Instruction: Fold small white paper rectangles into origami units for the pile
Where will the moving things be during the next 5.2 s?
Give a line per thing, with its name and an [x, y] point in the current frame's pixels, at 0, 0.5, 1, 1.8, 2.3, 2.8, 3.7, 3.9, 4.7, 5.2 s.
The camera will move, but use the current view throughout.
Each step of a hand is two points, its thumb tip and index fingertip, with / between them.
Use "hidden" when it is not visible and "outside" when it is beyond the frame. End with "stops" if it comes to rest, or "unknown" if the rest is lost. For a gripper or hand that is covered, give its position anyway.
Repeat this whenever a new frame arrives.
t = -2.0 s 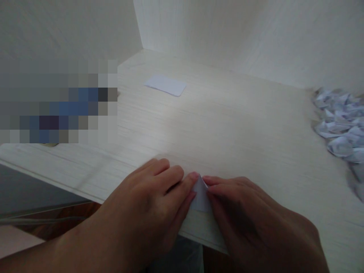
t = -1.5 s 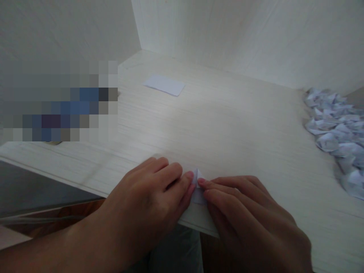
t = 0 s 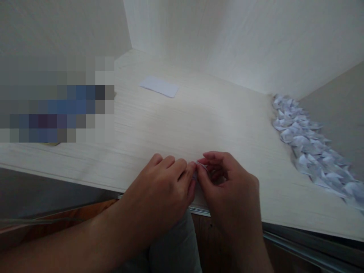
folded white paper piece: [197, 174] [197, 175] [194, 177] [193, 179] [194, 179] [196, 179] [197, 174] [198, 175] [196, 174] [196, 183]
left hand: [189, 177]/[190, 175] [188, 177]/[191, 174] [183, 177]/[190, 177] [184, 172]/[193, 175] [185, 172]/[192, 173] [187, 181]/[191, 179] [183, 176]/[191, 176] [182, 176]/[188, 179] [191, 212]/[197, 178] [193, 210]/[195, 177]
right hand: [201, 164]/[201, 156] [206, 169]/[202, 168] [208, 178]/[196, 179] [207, 185]/[195, 182] [205, 185]/[193, 181] [205, 186]/[193, 182] [208, 188]/[191, 183] [207, 183]/[195, 175] [204, 180]/[192, 164] [208, 202]/[201, 180]

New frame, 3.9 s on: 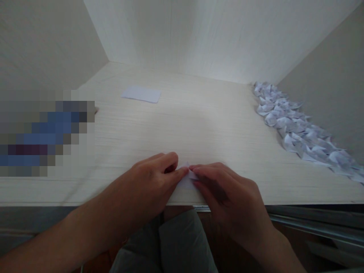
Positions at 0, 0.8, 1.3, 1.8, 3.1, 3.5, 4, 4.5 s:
folded white paper piece: [191, 173] [188, 173] [190, 181] [190, 181] outside hidden hidden hidden
left hand: [175, 177]/[182, 179] [189, 210]/[190, 176] [191, 208]/[189, 175] [190, 206]/[187, 173] outside/[180, 254] unknown
right hand: [199, 179]/[187, 174] [197, 176]/[183, 163] [204, 197]/[194, 177] [193, 201]/[192, 175] outside/[233, 263] unknown

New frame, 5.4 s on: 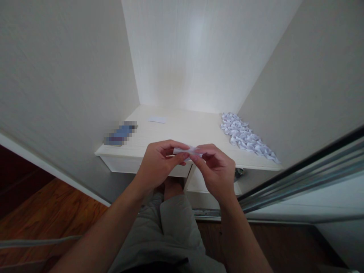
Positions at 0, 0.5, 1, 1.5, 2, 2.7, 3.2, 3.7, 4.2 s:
folded white paper piece: [186, 152] [187, 155] [186, 157] [184, 158] [181, 163] [179, 167] [169, 171] [169, 179] [171, 178]
left hand: [193, 154]/[190, 149] [188, 154]/[187, 135] [186, 158]/[185, 142] [185, 162]/[175, 150] [180, 166]/[172, 154] [173, 175]/[176, 170] [170, 171]/[173, 172] [172, 171]/[170, 166] [168, 173]/[166, 171]
right hand: [190, 157]/[194, 152] [186, 157]/[194, 143] [186, 157]/[190, 151] [185, 161]/[191, 153] [185, 162]/[192, 157] [184, 163]/[192, 162] [180, 162]/[177, 165] [169, 172]/[171, 177] [173, 174]/[173, 180]

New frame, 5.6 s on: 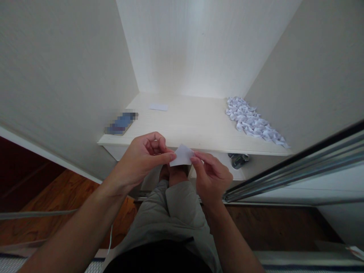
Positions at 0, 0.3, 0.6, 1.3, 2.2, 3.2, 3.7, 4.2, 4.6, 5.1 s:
folded white paper piece: [182, 155] [182, 157] [181, 159] [178, 156] [171, 165] [179, 165] [182, 159] [184, 155] stops
left hand: [178, 155]/[164, 150] [177, 157]/[164, 152] [175, 158]/[167, 155] [172, 151]/[171, 153] [158, 166]/[164, 165] [169, 174]/[168, 173] [173, 159]/[167, 156] [175, 155]/[164, 157] [174, 156]/[167, 156] [176, 157]/[168, 152]
right hand: [191, 155]/[191, 153] [192, 154]/[192, 152] [187, 156]/[185, 155] [185, 152]/[182, 156] [186, 163]/[179, 161] [187, 172]/[190, 171] [190, 161]/[199, 157] [194, 160]/[199, 162] [191, 160]/[195, 159] [190, 159]/[194, 157]

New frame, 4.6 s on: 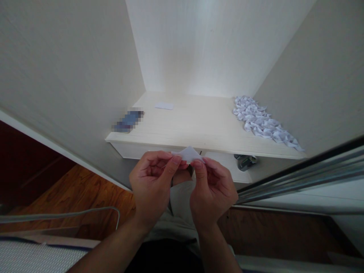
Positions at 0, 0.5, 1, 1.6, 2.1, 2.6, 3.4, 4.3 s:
folded white paper piece: [189, 155] [188, 155] [187, 160] [186, 158] [178, 163] [172, 162] [167, 162] [173, 165]
left hand: [180, 155]/[172, 155] [181, 157]/[173, 151] [184, 161]/[180, 158] [180, 156]/[179, 164] [173, 157]/[172, 167] [169, 159]/[169, 165] [167, 160]/[164, 172] [173, 162]/[169, 177]
right hand: [197, 160]/[201, 159] [196, 158]/[200, 157] [196, 159]/[197, 163] [190, 160]/[187, 169] [175, 166]/[174, 178] [169, 164]/[169, 177] [165, 166]/[163, 178] [171, 168]/[168, 183]

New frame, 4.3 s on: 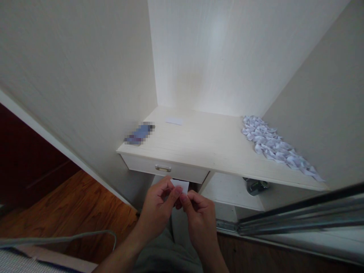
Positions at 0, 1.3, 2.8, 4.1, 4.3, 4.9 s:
folded white paper piece: [181, 187] [188, 196] [186, 190] [198, 201] [199, 202] [200, 208]
left hand: [183, 184]/[177, 200] [185, 188]/[182, 197] [182, 189]/[182, 182] [188, 206]/[192, 205] [187, 206]/[194, 206] [190, 211]/[196, 215]
right hand: [180, 190]/[176, 206] [185, 199]/[184, 215] [183, 194]/[175, 210] [194, 198]/[194, 190] [195, 199]/[195, 190] [197, 204]/[198, 201]

